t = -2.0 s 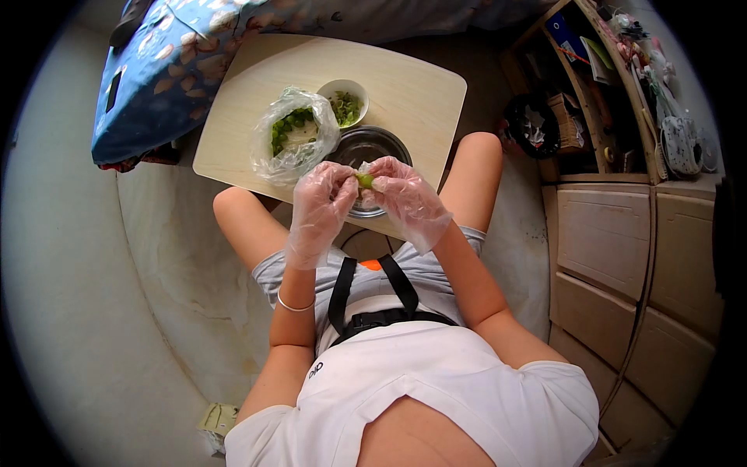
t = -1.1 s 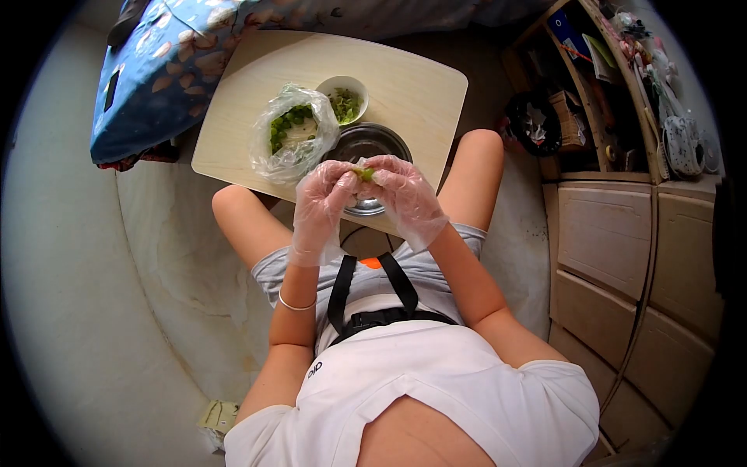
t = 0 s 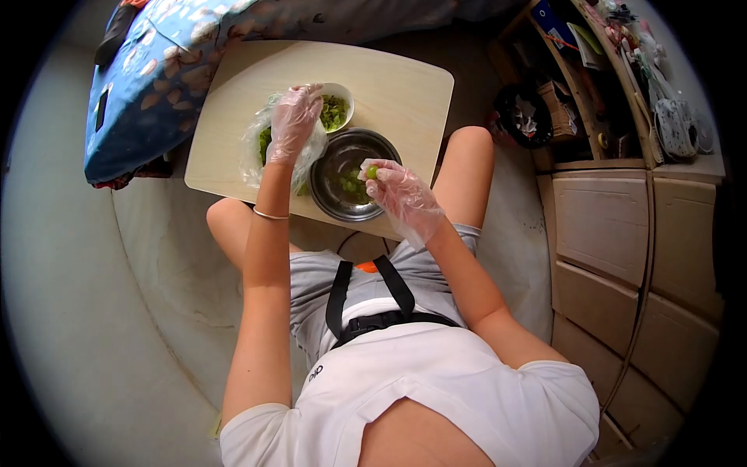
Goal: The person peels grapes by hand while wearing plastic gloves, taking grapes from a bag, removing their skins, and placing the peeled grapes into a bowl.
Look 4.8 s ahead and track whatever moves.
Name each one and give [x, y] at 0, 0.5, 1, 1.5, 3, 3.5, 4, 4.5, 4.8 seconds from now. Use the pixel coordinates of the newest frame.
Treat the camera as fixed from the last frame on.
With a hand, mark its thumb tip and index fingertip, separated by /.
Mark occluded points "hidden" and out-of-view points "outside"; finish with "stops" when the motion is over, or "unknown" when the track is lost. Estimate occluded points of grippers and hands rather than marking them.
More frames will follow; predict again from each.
green grape: [372, 173] [364, 176] [361, 179] [358, 181] [369, 178] [371, 172] [351, 182] stops
left hand: [319, 98]/[320, 87] [355, 178]/[353, 166] [353, 189]/[354, 174] [350, 191]/[347, 186] [326, 96]/[322, 95] [341, 123]/[340, 123] [346, 191]/[348, 178] stops
right hand: [382, 170]/[370, 164] [376, 173]/[367, 163] [370, 179]/[362, 170] [367, 188]/[360, 175] [379, 175]/[369, 167] [382, 170]/[373, 163] [357, 187]/[352, 177] stops

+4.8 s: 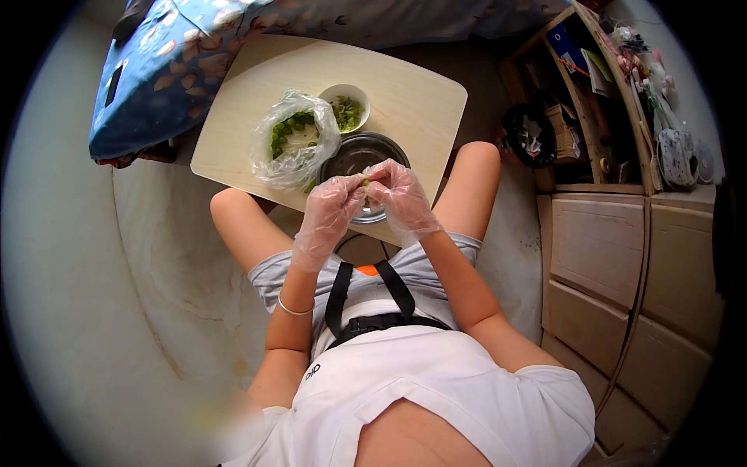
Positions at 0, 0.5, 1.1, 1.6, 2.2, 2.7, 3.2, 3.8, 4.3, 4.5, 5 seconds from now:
left hand: [363, 192]/[364, 179] [361, 192]/[359, 180] [364, 194]/[365, 181] [359, 193]/[365, 185] [360, 191]/[368, 185] [361, 190]/[366, 184] [366, 193]/[365, 187] stops

